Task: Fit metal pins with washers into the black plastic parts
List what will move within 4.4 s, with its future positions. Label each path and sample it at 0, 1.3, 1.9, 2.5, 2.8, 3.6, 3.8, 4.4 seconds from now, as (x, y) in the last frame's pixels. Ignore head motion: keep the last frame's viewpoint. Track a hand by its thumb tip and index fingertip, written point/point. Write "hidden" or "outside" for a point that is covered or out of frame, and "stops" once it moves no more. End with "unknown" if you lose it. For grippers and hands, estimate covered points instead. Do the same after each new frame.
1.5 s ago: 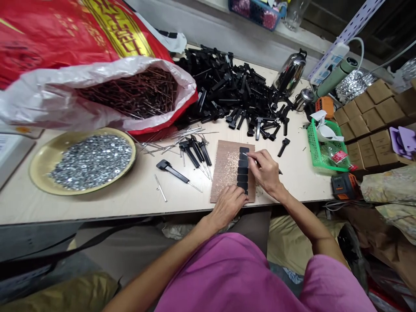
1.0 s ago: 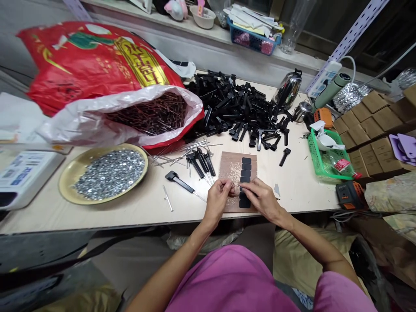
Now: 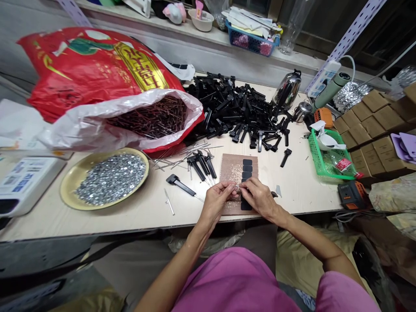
black plastic part with metal pin: (247, 188) (248, 186) (247, 184) (245, 183) (244, 184) (260, 162) (260, 162) (259, 173)
left hand: (238, 185)/(234, 185) (236, 184)/(233, 185) (234, 182)/(230, 183) (230, 179)/(225, 181) (229, 177)/(226, 179) (236, 199)/(235, 182) (237, 198)/(236, 182) (223, 200)/(231, 183)
right hand: (241, 188)/(237, 189) (238, 185)/(237, 187) (236, 183)/(235, 186) (235, 181)/(237, 185) (239, 182)/(237, 180) (258, 160)/(260, 163) (258, 158)/(260, 162) (258, 170)/(256, 172)

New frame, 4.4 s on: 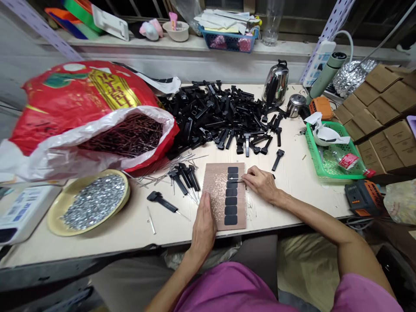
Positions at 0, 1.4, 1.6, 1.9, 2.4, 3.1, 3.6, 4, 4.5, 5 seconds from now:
black plastic part with metal pin: (246, 179) (243, 168) (243, 170) (239, 200) (235, 227) (191, 273) hidden hidden hidden hidden
black plastic part with metal pin: (162, 202) (162, 202) (162, 202) (162, 202) (162, 202) (160, 198) (160, 195) (164, 184) (152, 179) (142, 180)
left hand: (205, 214)/(208, 195) (206, 213)/(210, 194) (207, 212)/(210, 194) (206, 213)/(210, 194) (199, 212)/(199, 194) (177, 202)/(181, 203) (149, 195)/(159, 189) (103, 197)/(113, 198) (99, 194)/(110, 194) (102, 190)/(113, 190)
right hand: (243, 176)/(244, 178) (242, 165)/(244, 168) (243, 176)/(245, 183) (237, 203)/(240, 205) (231, 228)/(234, 232) (181, 262)/(189, 264) (155, 192)/(163, 191) (138, 176)/(153, 177) (136, 182)/(143, 185) (130, 183)/(130, 186)

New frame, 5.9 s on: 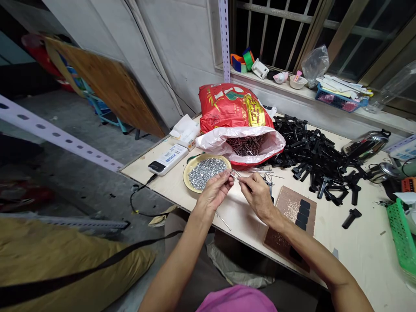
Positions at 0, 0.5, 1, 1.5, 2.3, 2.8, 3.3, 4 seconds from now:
black plastic part with metal pin: (246, 183) (253, 184) (259, 185) (262, 192) (272, 195) (270, 194) (271, 194) (283, 196)
small silver washer: (231, 172) (240, 178) (247, 179) (256, 186) (266, 188) (264, 187) (267, 187) hidden
left hand: (232, 172)/(230, 171) (242, 175)/(238, 176) (247, 177)/(244, 178) (257, 183)/(254, 184) (267, 187)/(262, 187) (266, 184)/(260, 185) (271, 186)/(264, 188) (277, 189)/(271, 190)
right hand: (240, 183)/(233, 180) (249, 185)/(243, 183) (254, 186)/(250, 186) (260, 191)/(256, 191) (269, 196)/(267, 196) (268, 193)/(266, 194) (270, 191)/(268, 200) (287, 200)/(279, 195)

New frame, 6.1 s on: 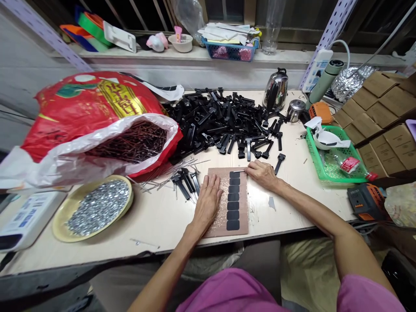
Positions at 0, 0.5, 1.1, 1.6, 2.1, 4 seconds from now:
black plastic part with metal pin: (247, 171) (240, 239) (244, 189) (245, 188) (244, 192) hidden
right hand: (247, 168)/(246, 171) (244, 239)/(242, 240) (243, 188)/(243, 189) (243, 187)/(244, 188) (245, 191)/(242, 190) (217, 250)/(217, 272)

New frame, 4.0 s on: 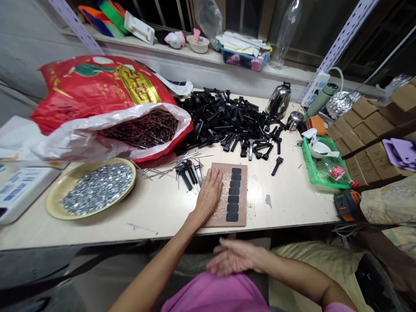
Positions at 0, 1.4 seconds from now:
left hand: (220, 183)/(223, 173) (256, 174)/(261, 156)
right hand: (214, 240)/(212, 261) (336, 141)/(336, 142)

